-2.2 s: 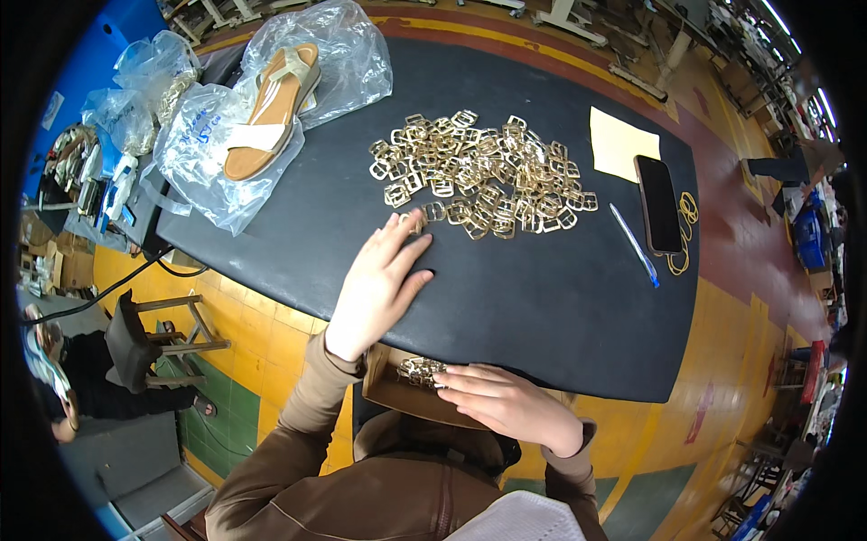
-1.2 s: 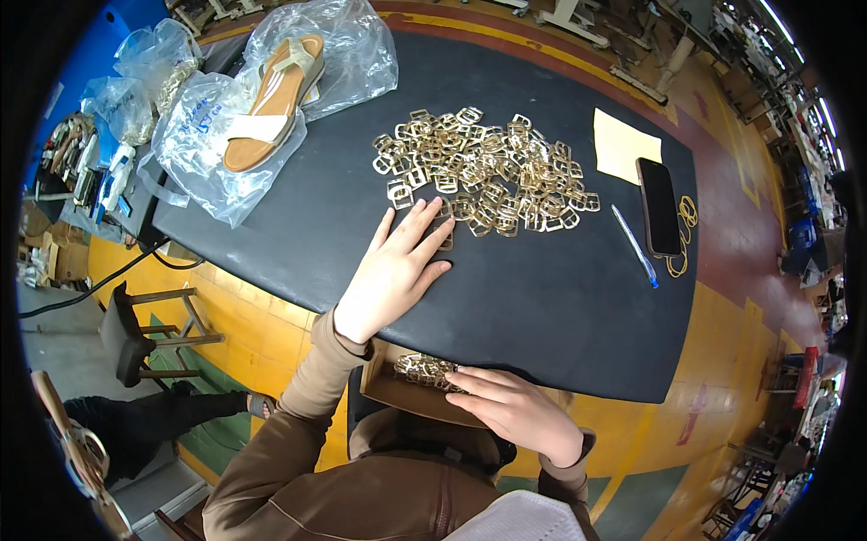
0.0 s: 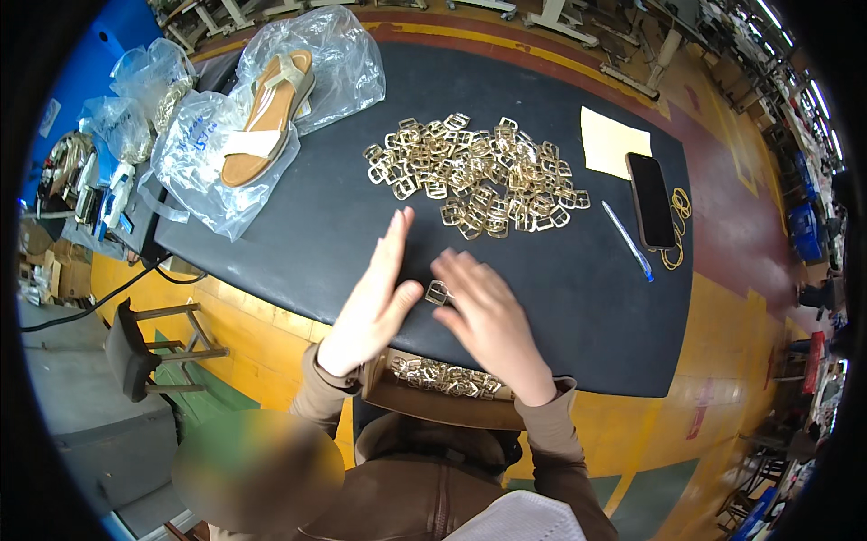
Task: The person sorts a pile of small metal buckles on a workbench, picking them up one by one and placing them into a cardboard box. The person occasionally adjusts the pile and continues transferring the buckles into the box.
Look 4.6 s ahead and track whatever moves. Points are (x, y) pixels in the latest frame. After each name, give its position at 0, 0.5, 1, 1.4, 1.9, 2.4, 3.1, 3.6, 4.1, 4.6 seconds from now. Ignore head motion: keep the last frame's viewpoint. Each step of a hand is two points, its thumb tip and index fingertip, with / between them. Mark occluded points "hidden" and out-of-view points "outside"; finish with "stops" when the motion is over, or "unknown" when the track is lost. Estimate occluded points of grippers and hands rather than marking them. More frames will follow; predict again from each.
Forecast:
small bunch of gold buckles: (462, 219) (483, 232) (457, 279) (456, 280) (446, 275) (395, 249) (437, 266) hidden hidden hidden
left hand: (424, 289)/(411, 216) (490, 292)/(501, 239) (445, 318)/(458, 274) (436, 294)/(455, 265) (429, 283)/(438, 254) (393, 250)/(392, 239) (420, 288)/(425, 239) (466, 251)/(476, 212) (458, 301)/(478, 259) (438, 280)/(461, 245)
right hand: (442, 312)/(442, 272) (485, 398)/(473, 372) (484, 329)/(479, 297) (474, 331)/(471, 301) (444, 399)/(433, 361) (434, 329)/(422, 288) (469, 322)/(470, 279) (438, 404)/(426, 370) (500, 298)/(493, 265) (469, 358)/(467, 318)

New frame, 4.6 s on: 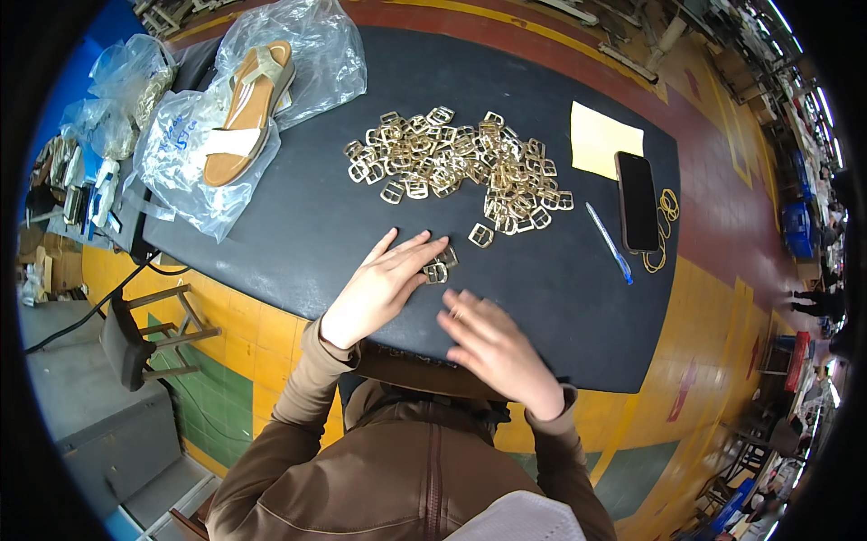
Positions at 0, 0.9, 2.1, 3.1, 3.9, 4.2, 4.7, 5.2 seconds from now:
gold metal buckle: hidden hidden hidden (438, 268) (418, 296) hidden hidden hidden
gold metal buckle: hidden hidden hidden hidden (430, 255) (429, 255) (431, 293) hidden
left hand: (420, 279)/(442, 246) (413, 250)/(419, 210) (459, 263)/(468, 214) (412, 288)/(426, 258) (376, 284)/(398, 264) (404, 279)/(419, 255) (415, 313)/(425, 292) (413, 272)/(421, 242)
right hand: (449, 354)/(447, 316) (457, 363)/(444, 335) (459, 367)/(457, 348) (446, 338)/(438, 309) (430, 322)/(419, 291) (420, 345)/(409, 318) (434, 314)/(429, 281) (427, 390)/(410, 366)

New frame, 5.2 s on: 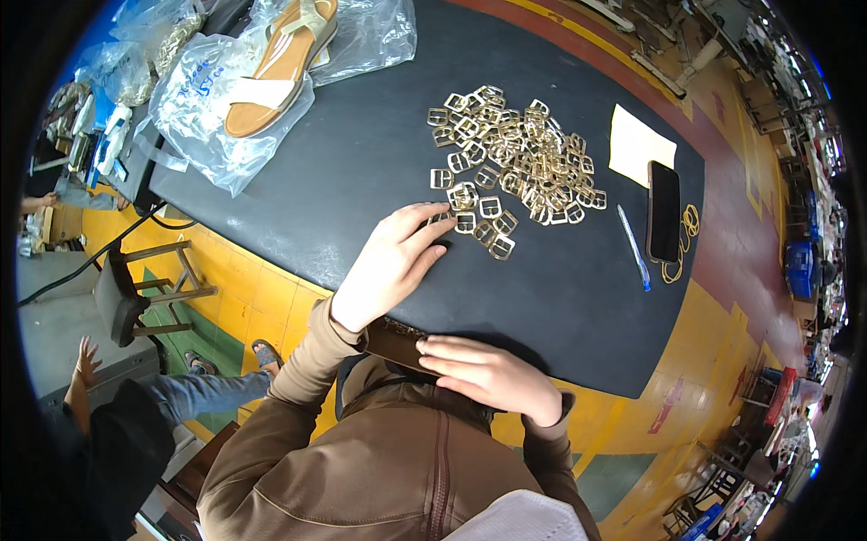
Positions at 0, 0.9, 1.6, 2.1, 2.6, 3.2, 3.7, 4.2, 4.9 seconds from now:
gold metal buckle: (501, 248) (463, 247) hidden hidden hidden hidden hidden hidden hidden
gold metal buckle: (504, 222) (504, 222) (504, 222) (473, 283) hidden hidden hidden hidden hidden
small bunch of gold buckles: (462, 196) (462, 196) (465, 193) (452, 240) (455, 241) hidden hidden hidden hidden
gold metal buckle: (440, 177) (440, 177) (440, 177) (440, 177) (445, 178) (431, 224) (424, 296) hidden hidden
left hand: (440, 250)/(452, 220) (455, 280)/(467, 248) (457, 237)/(472, 200) (428, 263)/(443, 258) (427, 236)/(444, 181) (416, 238)/(436, 213) (400, 223)/(415, 209) (496, 164)/(505, 107) (441, 277)/(455, 221)
right hand: (439, 373)/(424, 346) (440, 364)/(433, 337) (449, 364)/(431, 340) (484, 285)/(473, 253) (435, 373)/(419, 346) (447, 367)/(435, 339) (423, 327)/(413, 297) (480, 359)/(472, 337) (482, 297)/(476, 272)

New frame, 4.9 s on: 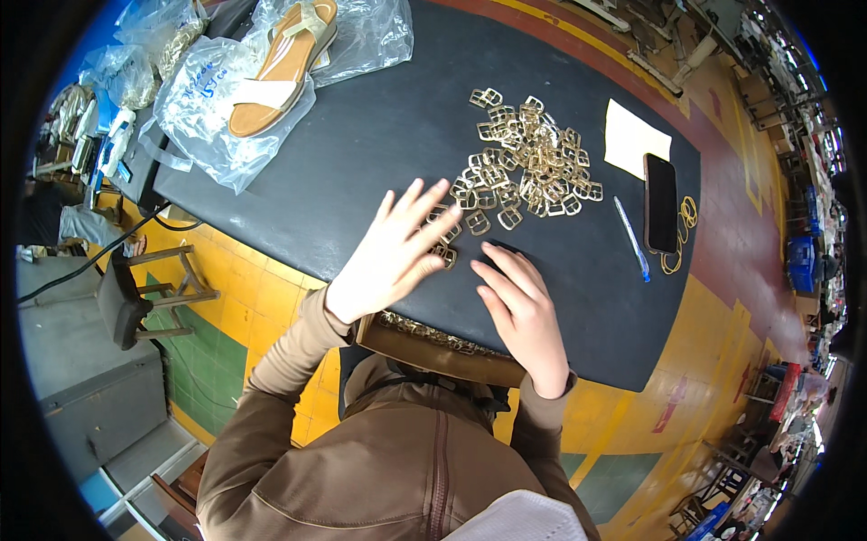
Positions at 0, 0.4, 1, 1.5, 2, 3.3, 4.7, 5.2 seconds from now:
gold metal buckle: hidden (435, 250) (443, 299) hidden hidden hidden hidden hidden
gold metal buckle: hidden (412, 265) (411, 271) (414, 290) hidden hidden hidden hidden
gold metal buckle: hidden (414, 237) (410, 247) (414, 264) hidden hidden hidden hidden
pair of gold buckles: hidden (444, 222) (444, 222) (444, 222) (451, 243) hidden hidden hidden
gold metal buckle: (477, 222) (477, 222) (477, 222) (477, 222) (477, 222) (436, 310) hidden hidden
gold metal buckle: hidden hidden hidden hidden hidden hidden (457, 246) (433, 239)
gold metal buckle: hidden hidden hidden hidden hidden hidden (436, 247) (414, 261)
left hand: (442, 271)/(454, 215) (407, 272)/(412, 246) (395, 270)/(407, 249) (394, 270)/(406, 252) (447, 278)/(454, 261) (449, 240)/(469, 214) (435, 280)/(460, 250) (404, 267)/(409, 258)
right hand: (482, 290)/(476, 265) (454, 298)/(447, 277) (449, 327)/(435, 302) (426, 310)/(413, 281) (455, 327)/(446, 299) (451, 330)/(438, 307) (502, 296)/(500, 271) (456, 280)/(453, 259)

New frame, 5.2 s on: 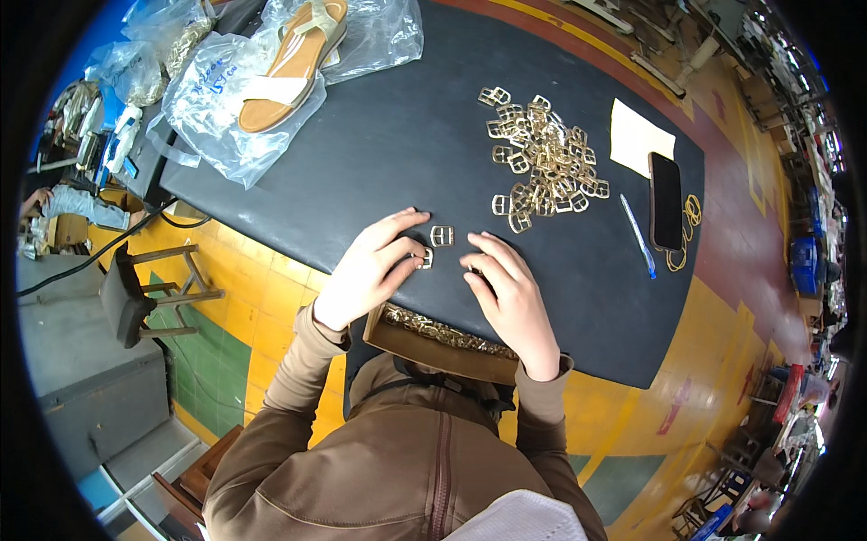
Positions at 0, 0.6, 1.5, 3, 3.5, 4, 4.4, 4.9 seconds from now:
pair of gold buckles: hidden hidden hidden (548, 225) (511, 254) hidden hidden hidden
gold metal buckle: hidden hidden hidden hidden hidden hidden (467, 212) (458, 227)
gold metal buckle: hidden hidden hidden hidden hidden hidden (487, 221) (465, 250)
left hand: (413, 264)/(418, 254) (460, 227)/(496, 203) (511, 249)/(530, 226) (516, 249)/(538, 220) (488, 283)/(507, 254) (513, 194)/(525, 152) (473, 283)/(495, 239) (451, 278)/(470, 248)
right hand: (465, 276)/(462, 255) (472, 361)/(449, 342) (469, 377)/(452, 363) (446, 351)/(433, 327) (518, 266)/(527, 232) (450, 381)/(437, 358) (516, 277)/(516, 247) (494, 303)/(491, 274)

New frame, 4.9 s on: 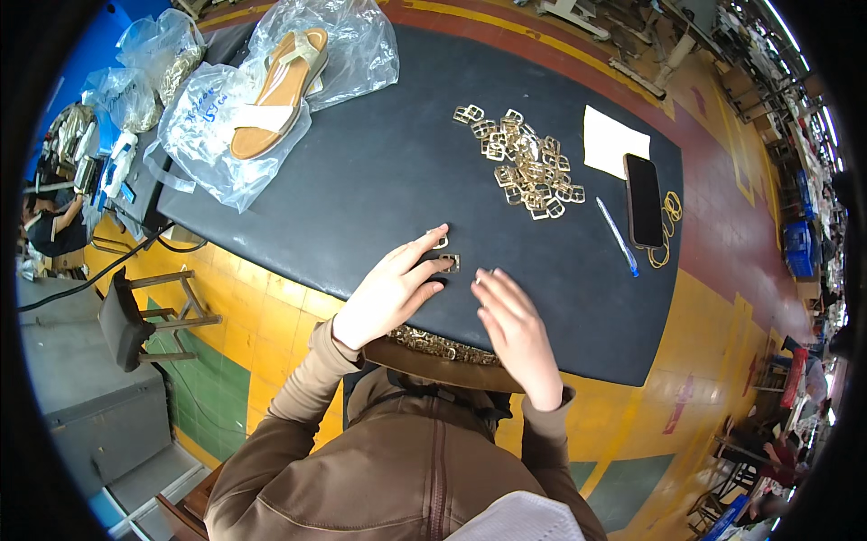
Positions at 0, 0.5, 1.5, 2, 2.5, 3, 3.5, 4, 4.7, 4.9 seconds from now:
gold metal buckle: hidden hidden (479, 240) (484, 276) hidden hidden hidden hidden hidden hidden
gold metal buckle: hidden hidden (487, 216) (476, 223) (476, 223) (450, 234) hidden hidden hidden hidden
small bunch of gold buckles: hidden hidden (455, 214) (445, 226) (446, 227) (420, 243) (430, 263) hidden hidden hidden
gold metal buckle: hidden hidden hidden hidden hidden hidden hidden (459, 223) (463, 262) (454, 263)
left hand: (436, 290)/(453, 260) (423, 273)/(438, 238) (471, 279)/(478, 219) (430, 287)/(446, 256) (435, 262)/(445, 237) (417, 268)/(422, 251) (414, 272)/(426, 250) (464, 228)/(486, 174) (439, 268)/(455, 256) (435, 272)/(457, 263)
right hand: (481, 312)/(475, 284) (448, 292)/(452, 254) (488, 329)/(482, 310) (478, 291)/(474, 267) (450, 361)/(440, 335) (451, 257)/(448, 221) (437, 330)/(435, 298) (432, 374)/(419, 351) (479, 269)/(476, 240) (484, 279)/(484, 258)

